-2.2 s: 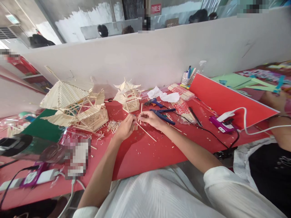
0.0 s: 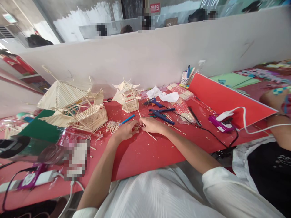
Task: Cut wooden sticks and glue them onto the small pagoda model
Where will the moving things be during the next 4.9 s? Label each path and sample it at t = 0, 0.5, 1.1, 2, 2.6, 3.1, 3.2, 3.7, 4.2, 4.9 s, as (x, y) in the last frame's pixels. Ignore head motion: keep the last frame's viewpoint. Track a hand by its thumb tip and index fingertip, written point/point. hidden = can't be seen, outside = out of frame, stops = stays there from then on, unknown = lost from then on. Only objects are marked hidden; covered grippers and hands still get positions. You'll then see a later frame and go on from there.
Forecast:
left hand: (137, 131)/(139, 127) (137, 132)/(140, 127) (135, 132)/(139, 126) (136, 132)/(138, 127) (137, 132)/(139, 126) (137, 133)/(139, 126) (137, 133)/(139, 126) (137, 133)/(139, 126) (137, 132)/(138, 127) (136, 126)/(136, 120)
right hand: (144, 127)/(141, 126) (143, 127)/(141, 126) (141, 131)/(141, 129) (140, 132)/(140, 129) (140, 132)/(140, 129) (140, 132)/(140, 129) (140, 132)/(140, 129) (141, 131)/(140, 128) (141, 130)/(141, 129) (139, 121)/(137, 109)

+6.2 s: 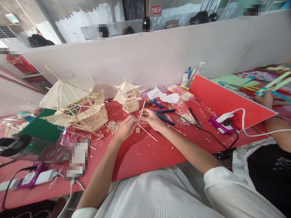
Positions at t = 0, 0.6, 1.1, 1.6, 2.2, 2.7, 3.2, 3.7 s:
left hand: (137, 123)/(139, 123) (134, 123)/(137, 124) (80, 148)/(85, 137) (75, 155)/(82, 144) (73, 154)/(81, 143) (62, 166)/(70, 155) (66, 165)/(75, 151) (67, 164)/(76, 150)

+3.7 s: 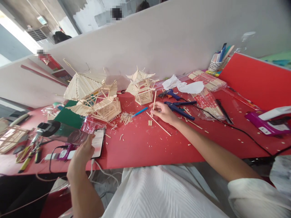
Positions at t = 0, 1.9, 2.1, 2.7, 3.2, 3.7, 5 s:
left hand: (88, 147)/(95, 136) (85, 159)/(93, 149) (84, 155)/(89, 146) (85, 153)/(93, 144) (85, 155)/(94, 149) (87, 154)/(95, 147) (88, 153)/(96, 146)

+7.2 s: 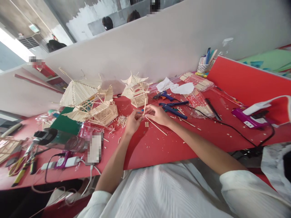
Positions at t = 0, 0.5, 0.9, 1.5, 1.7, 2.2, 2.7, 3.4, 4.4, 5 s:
long thin wooden stick: (145, 107) (139, 104) (140, 104) (140, 105) (140, 105) (141, 105) (140, 105) (140, 104) (136, 105) (143, 106)
right hand: (145, 116)/(143, 112) (145, 127)/(146, 124) (144, 125)/(144, 123) (144, 126)/(145, 124) (145, 127)/(145, 125) (145, 127)/(145, 125) (146, 120)/(144, 118) (150, 125)/(149, 126) (144, 122)/(144, 121) (145, 115)/(144, 114)

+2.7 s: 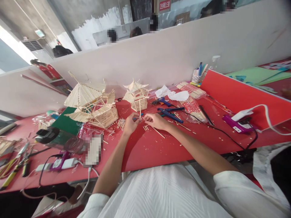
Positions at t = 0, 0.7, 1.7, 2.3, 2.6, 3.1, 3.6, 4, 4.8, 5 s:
long thin wooden stick: (140, 108) (141, 108) (137, 109) (143, 110) (146, 111) (147, 112) (148, 112) (148, 112) (142, 109) (143, 109)
left hand: (143, 119)/(140, 118) (143, 120)/(140, 118) (142, 119)/(140, 118) (145, 121)/(143, 118) (147, 123)/(143, 119) (147, 122)/(144, 119) (147, 122)/(143, 120) (148, 122)/(144, 120) (144, 120)/(141, 119) (144, 120)/(141, 119)
right hand: (145, 123)/(144, 121) (149, 128)/(148, 129) (144, 124)/(143, 124) (144, 118)/(144, 117) (144, 120)/(144, 118) (143, 120)/(144, 118) (143, 121)/(144, 117) (144, 120)/(143, 118) (164, 116)/(166, 111) (166, 115)/(167, 111)

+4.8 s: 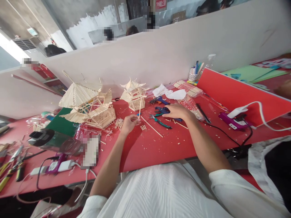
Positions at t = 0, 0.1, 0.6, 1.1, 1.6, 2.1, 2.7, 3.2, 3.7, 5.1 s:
blue-handled cutting pliers: (165, 112) (165, 112) (153, 114) (151, 118) (151, 119) (149, 119) (147, 118) (147, 118) (147, 119) (150, 114)
left hand: (142, 120)/(139, 119) (142, 119)/(139, 119) (141, 118)/(137, 115) (143, 120)/(137, 116) (143, 120)/(137, 116) (141, 120)/(136, 116) (140, 120)/(134, 115) (140, 119)/(135, 115) (139, 120)/(135, 115) (138, 123)/(140, 120)
right hand: (162, 115)/(164, 110) (163, 114)/(165, 110) (153, 118)/(150, 113) (150, 121)/(147, 120) (149, 121)/(148, 120) (147, 121)/(146, 121) (145, 120)/(149, 119) (145, 119)/(149, 119) (145, 120)/(149, 119) (149, 115)/(152, 115)

